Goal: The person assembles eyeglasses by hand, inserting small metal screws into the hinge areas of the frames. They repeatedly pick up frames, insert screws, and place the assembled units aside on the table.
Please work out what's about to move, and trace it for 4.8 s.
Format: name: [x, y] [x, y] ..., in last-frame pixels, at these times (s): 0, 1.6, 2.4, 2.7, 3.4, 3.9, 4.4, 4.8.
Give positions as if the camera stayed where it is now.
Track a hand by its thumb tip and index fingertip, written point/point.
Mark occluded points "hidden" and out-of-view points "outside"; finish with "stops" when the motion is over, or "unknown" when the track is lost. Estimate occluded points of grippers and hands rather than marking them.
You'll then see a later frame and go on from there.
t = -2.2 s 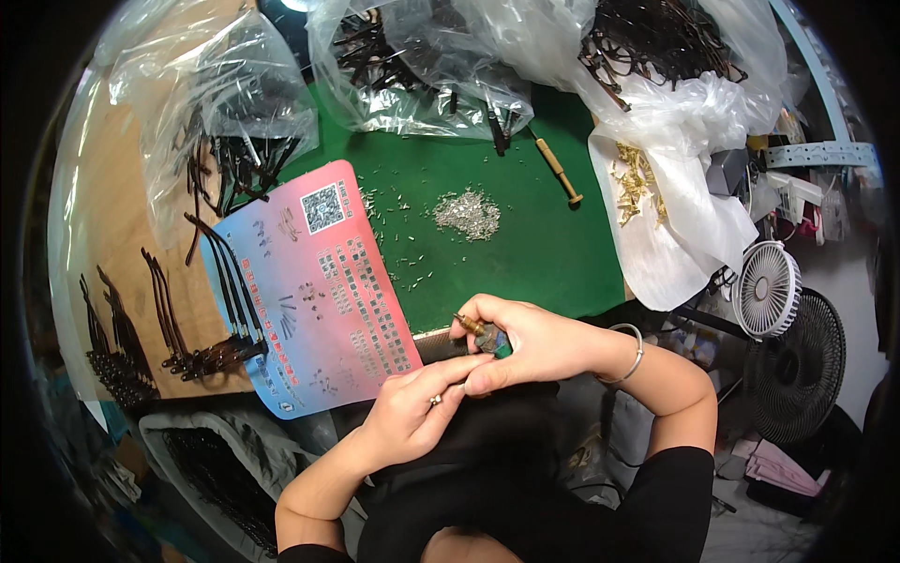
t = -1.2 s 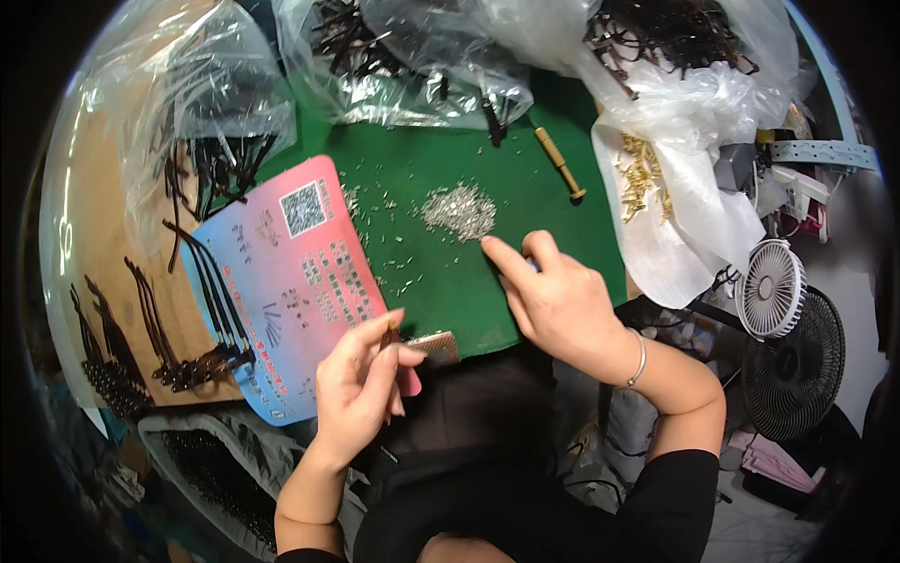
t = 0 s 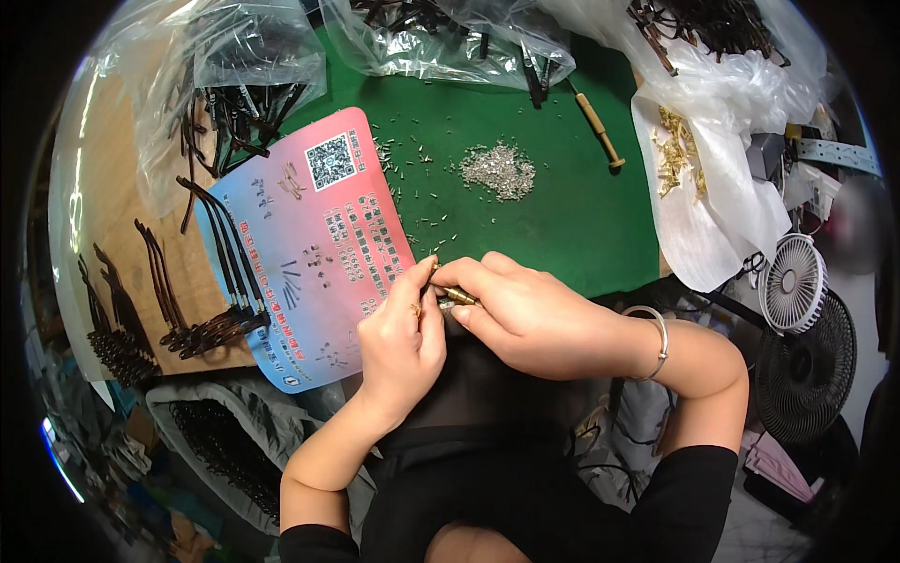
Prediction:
small brass screwdriver with blue cap: [461, 297] hidden [467, 335] [480, 313] [512, 258] [515, 255] [477, 287] [458, 290]
dark brown eyeglass frame front: hidden hidden [430, 312] [444, 334] [430, 365] [429, 368] [415, 367] [416, 366]
dark brown eyeglass temple arm: hidden [397, 293] [299, 282] [319, 304] [364, 347] [367, 355] [330, 328] [331, 320]
dark brown eyeglass temple arm: hidden [397, 374] [373, 300] [402, 304] [418, 325] [420, 329] [412, 331] [412, 329]
left hand: [428, 289]/[429, 258] [395, 291]/[390, 285] [381, 263]/[375, 254] [386, 266]/[392, 254] [391, 295]/[405, 280] [391, 302]/[407, 282] stops
right hand: [469, 308]/[449, 284] [727, 46]/[729, 42] [461, 352]/[470, 324] [471, 289]/[461, 228] [502, 285]/[474, 244] [498, 285]/[473, 233] [468, 317]/[438, 296] [463, 316]/[433, 296]

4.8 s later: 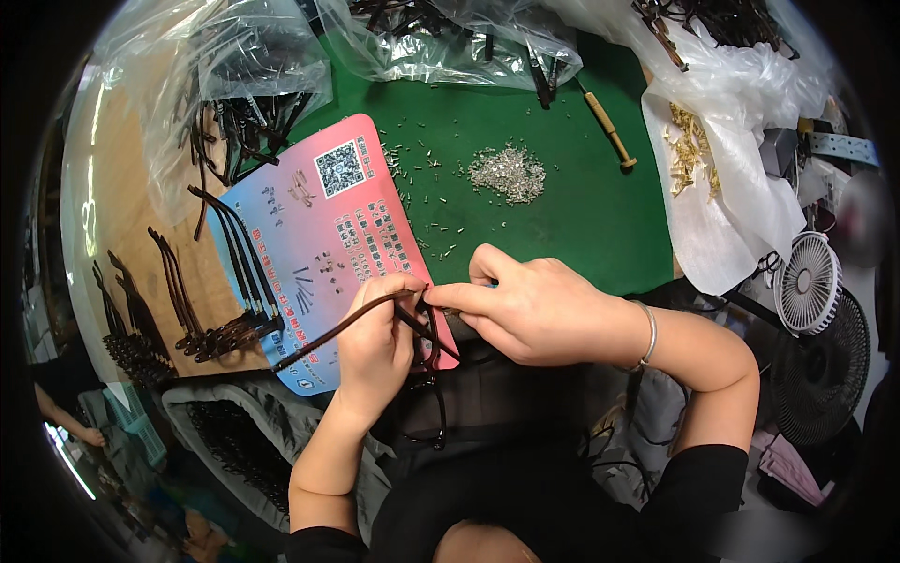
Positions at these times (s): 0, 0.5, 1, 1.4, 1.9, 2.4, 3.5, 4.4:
small brass screwdriver with blue cap: [469, 293] [446, 297] [490, 234] [504, 244] [522, 256] [520, 257] [487, 330] [478, 296]
dark brown eyeglass frame front: [429, 369] [431, 368] [407, 298] [392, 288] [397, 287] [380, 268] [392, 265] [374, 300]
dark brown eyeglass temple arm: [345, 324] [335, 303] [301, 275] [309, 240] [311, 241] [282, 229] [281, 192] [274, 246]
dark brown eyeglass temple arm: [425, 332] [426, 328] [407, 294] [306, 361] [376, 422] [423, 425] [398, 428] [467, 405]
left hand: [400, 306]/[414, 283] [408, 295]/[411, 281] [361, 232]/[359, 209] [355, 302]/[362, 293] [424, 387]/[417, 368] [432, 354]/[434, 339] [429, 345]/[417, 348] [483, 436]/[474, 399]
right hand: [475, 320]/[445, 300] [471, 309]/[444, 278] [468, 279]/[447, 220] [504, 279]/[482, 240] [510, 288]/[483, 237] [507, 279]/[482, 238] [481, 353]/[455, 338] [487, 319]/[468, 280]

